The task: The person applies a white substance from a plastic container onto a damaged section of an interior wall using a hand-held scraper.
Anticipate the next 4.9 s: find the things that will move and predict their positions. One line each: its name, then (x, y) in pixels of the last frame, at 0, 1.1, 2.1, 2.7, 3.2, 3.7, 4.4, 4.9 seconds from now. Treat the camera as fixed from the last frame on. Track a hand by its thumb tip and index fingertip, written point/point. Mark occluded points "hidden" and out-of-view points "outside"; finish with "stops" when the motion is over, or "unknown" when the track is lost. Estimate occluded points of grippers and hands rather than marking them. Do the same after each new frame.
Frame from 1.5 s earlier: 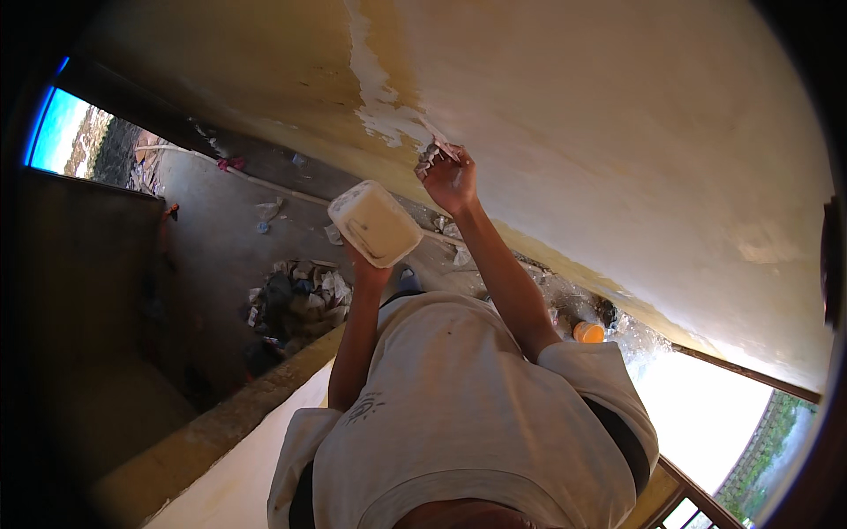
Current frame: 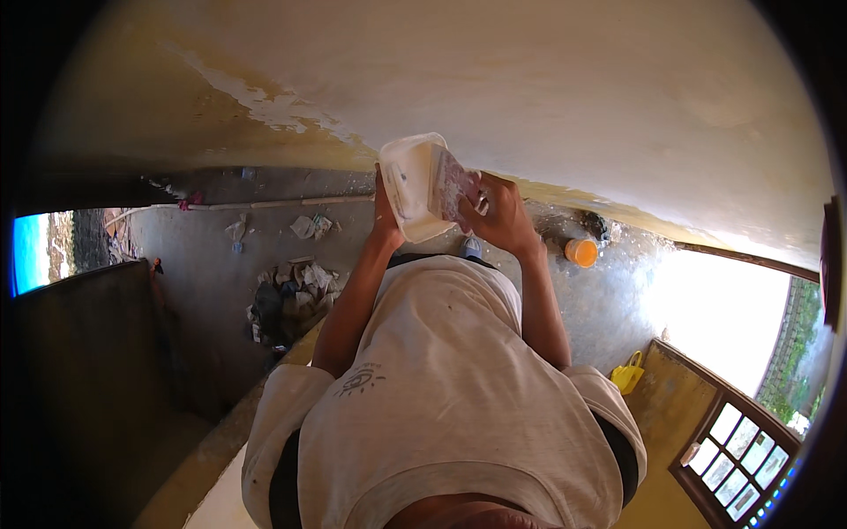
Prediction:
white rectangular plastic container: (417, 186) (381, 180) (280, 214) (288, 212) (301, 208) (292, 210) (293, 212) (302, 203)
flat red scraper: (454, 186) (431, 171) (401, 123) (362, 140) (446, 142) (384, 123) (352, 136) (463, 127)
left hand: (383, 167)/(421, 159) (354, 179)/(388, 159) (252, 225)/(272, 204) (260, 220)/(281, 201) (271, 217)/(294, 199) (262, 217)/(283, 198) (262, 220)/(284, 200) (272, 204)/(295, 186)
right hand: (467, 197)/(473, 185) (454, 192)/(447, 176) (424, 129)/(418, 124) (379, 143)/(373, 142) (454, 156)/(449, 151) (399, 126)/(393, 127) (367, 137)/(359, 137) (474, 152)/(468, 147)

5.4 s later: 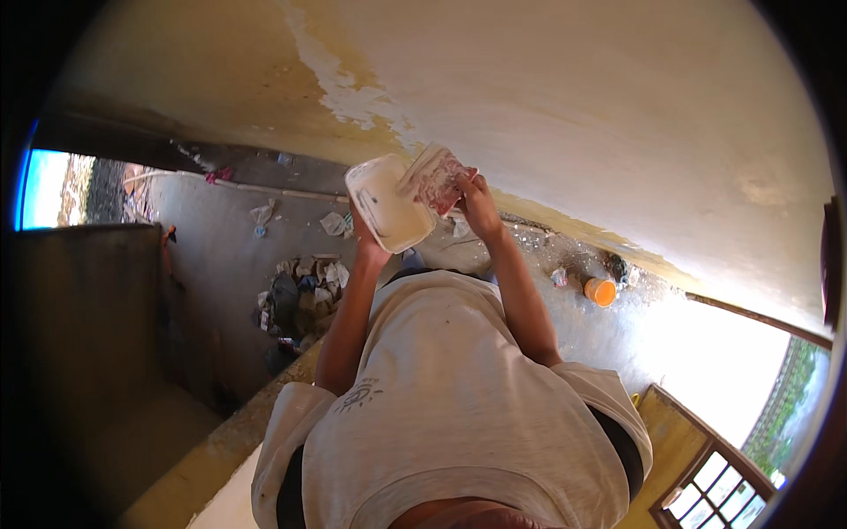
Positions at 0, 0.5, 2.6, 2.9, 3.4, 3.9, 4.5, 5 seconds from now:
white rectangular plastic container: (390, 204) (421, 199) (372, 202) (429, 193) (452, 199) (374, 203) (455, 193) (479, 193)
flat red scraper: (437, 179) (445, 189) (444, 96) (533, 118) (598, 162) (430, 100) (583, 123) (636, 175)
left hand: (355, 194)/(386, 179) (381, 181)/(425, 169) (339, 198)/(363, 184) (399, 180)/(425, 172) (425, 184)/(448, 177) (342, 199)/(366, 182) (428, 179)/(453, 173) (452, 177)/(477, 172)
right hand: (457, 179)/(451, 177) (451, 189)/(451, 176) (467, 117)/(464, 118) (549, 144)/(551, 142) (602, 188)/(600, 189) (450, 112)/(442, 111) (594, 149)/(597, 145) (637, 203)/(634, 203)

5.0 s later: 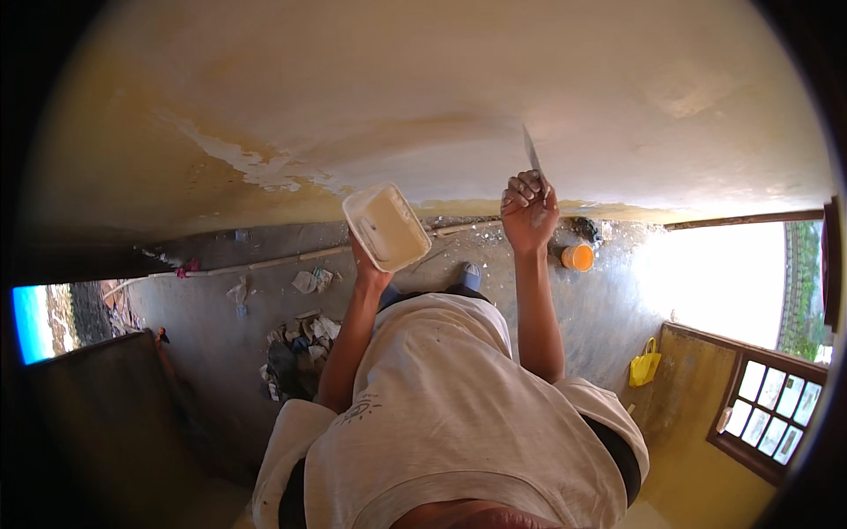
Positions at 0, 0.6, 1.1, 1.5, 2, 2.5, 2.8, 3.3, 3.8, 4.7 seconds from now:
white rectangular plastic container: (386, 227) (300, 265) (355, 231) (406, 221) (352, 245) (300, 268) (330, 246) (411, 223) (372, 242) (343, 263)
flat red scraper: (532, 152) (291, 147) (421, 111) (555, 127) (378, 162) (276, 126) (360, 91) (547, 111) (450, 163) (361, 127)
left hand: (354, 223)/(379, 208) (273, 277)/(288, 253) (323, 229)/(344, 212) (375, 212)/(398, 200) (321, 246)/(339, 226) (273, 277)/(286, 253) (300, 252)/(317, 231) (380, 213)/(402, 201) (344, 247)/(362, 226) (317, 274)/(332, 252)
right hand: (544, 181)/(540, 183) (317, 152)/(303, 153) (454, 134)/(448, 128) (572, 160)/(573, 153) (403, 174)/(388, 177) (314, 135)/(297, 131) (398, 114)/(385, 103) (562, 146)/(566, 142) (474, 178)/(466, 181) (388, 143)/(384, 144)

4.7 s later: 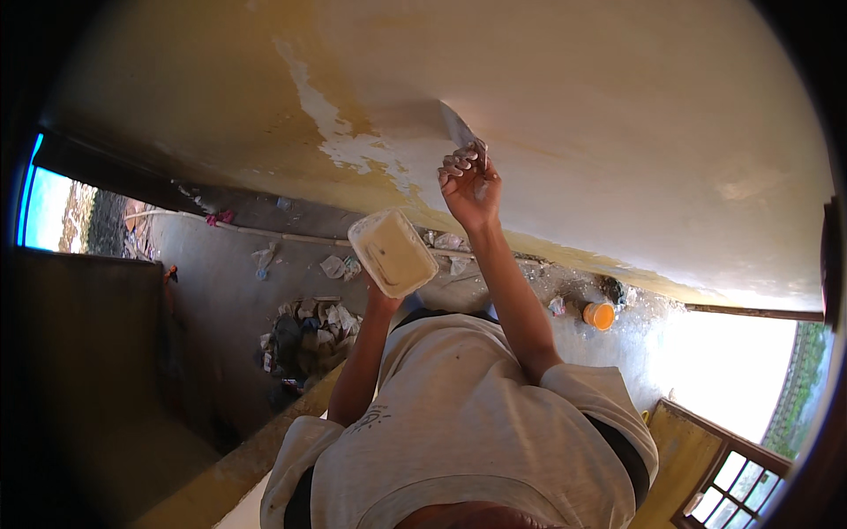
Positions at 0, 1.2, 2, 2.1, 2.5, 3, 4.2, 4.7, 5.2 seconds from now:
white rectangular plastic container: (393, 253) (462, 252) (437, 241) (428, 240) (373, 241) (377, 231) (393, 234) (337, 247) (397, 228)
flat red scraper: (461, 130) (547, 215) (518, 215) (494, 206) (373, 132) (422, 59) (424, 126) (349, 42) (552, 52)
left hand: (366, 255)/(385, 239) (436, 242)/(457, 232) (406, 236)/(433, 222) (396, 235)/(424, 220) (355, 247)/(364, 226) (348, 231)/(365, 213) (363, 233)/(384, 214) (308, 258)/(321, 232) (366, 225)/(389, 208)
right hand: (480, 152)/(478, 151) (561, 215)/(550, 213) (534, 231)/(520, 224) (516, 219)/(498, 211) (402, 140)/(385, 147) (459, 86)/(450, 76) (452, 139)/(433, 145) (384, 60)/(371, 42) (577, 106)/(584, 88)

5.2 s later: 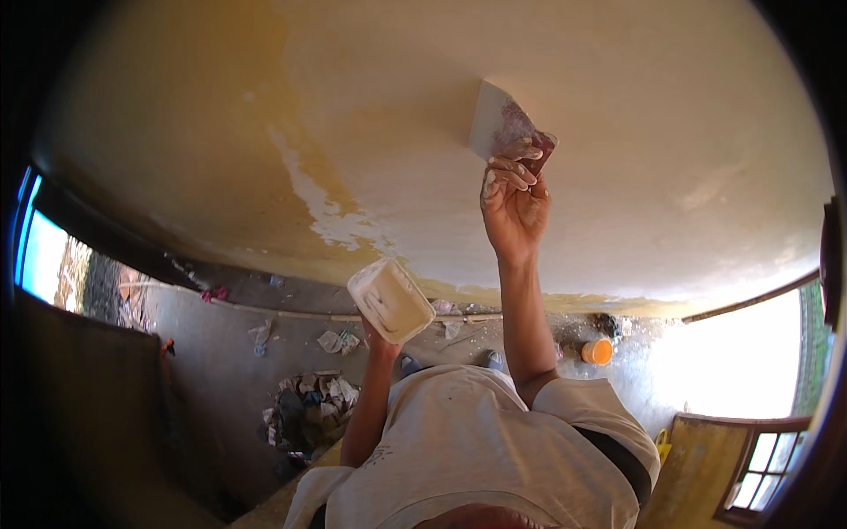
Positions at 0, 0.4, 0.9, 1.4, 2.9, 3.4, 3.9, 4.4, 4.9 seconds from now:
white rectangular plastic container: (390, 300) (456, 290) (438, 298) (362, 315) (522, 300) (554, 306) (508, 305) (481, 308) (480, 301)
flat red scraper: (510, 127) (647, 183) (521, 221) (365, 183) (550, 306) (578, 315) (569, 293) (600, 239) (557, 260)
left hand: (362, 299)/(381, 282) (429, 279)/(451, 270) (411, 289)/(431, 279) (333, 319)/(351, 300) (508, 276)/(536, 281) (543, 283)/(566, 289) (487, 295)/(505, 287) (457, 303)/(474, 289) (458, 295)/(474, 286)
right hand: (536, 172)/(540, 155) (655, 218)/(660, 214) (540, 241)/(526, 240) (389, 193)/(374, 192) (561, 303)/(560, 309) (587, 318)/(586, 322) (582, 300)/(574, 295) (616, 252)/(608, 248) (569, 264)/(558, 263)

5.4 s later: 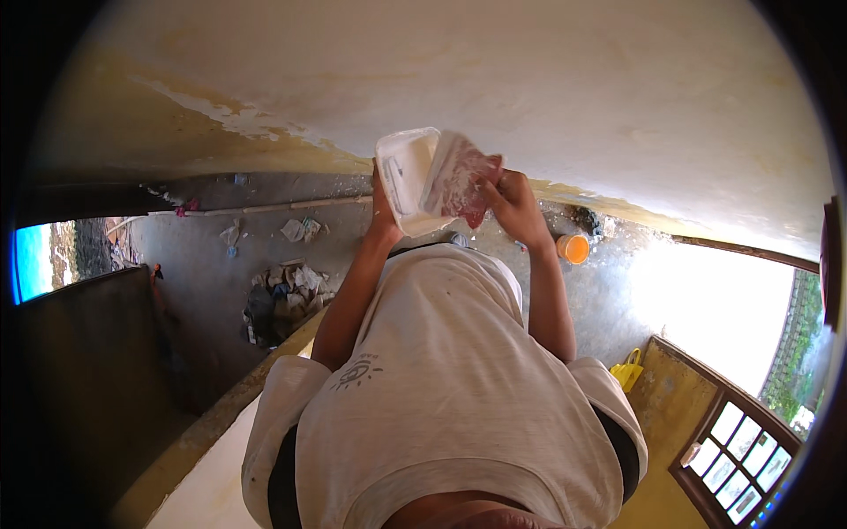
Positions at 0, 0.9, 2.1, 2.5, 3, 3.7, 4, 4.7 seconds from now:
white rectangular plastic container: (413, 181) (437, 182) (318, 208) (312, 210) (325, 207) (344, 207) stops
flat red scraper: (459, 179) (488, 185) (425, 154) (450, 98) (449, 132) (459, 139) (501, 122) (484, 116)
left hand: (380, 161)/(417, 153) (408, 169)/(440, 161) (287, 211)/(310, 192) (282, 214)/(304, 194) (294, 208)/(317, 190) (313, 208)/(337, 190) (322, 203)/(345, 186) (316, 202)/(340, 185)
right hand: (487, 175)/(481, 184) (506, 204)/(501, 192) (440, 155)/(435, 154) (478, 121)/(466, 117) (467, 134)/(460, 136) (479, 140)/(472, 142) (528, 140)/(511, 134) (513, 128)/(502, 124)

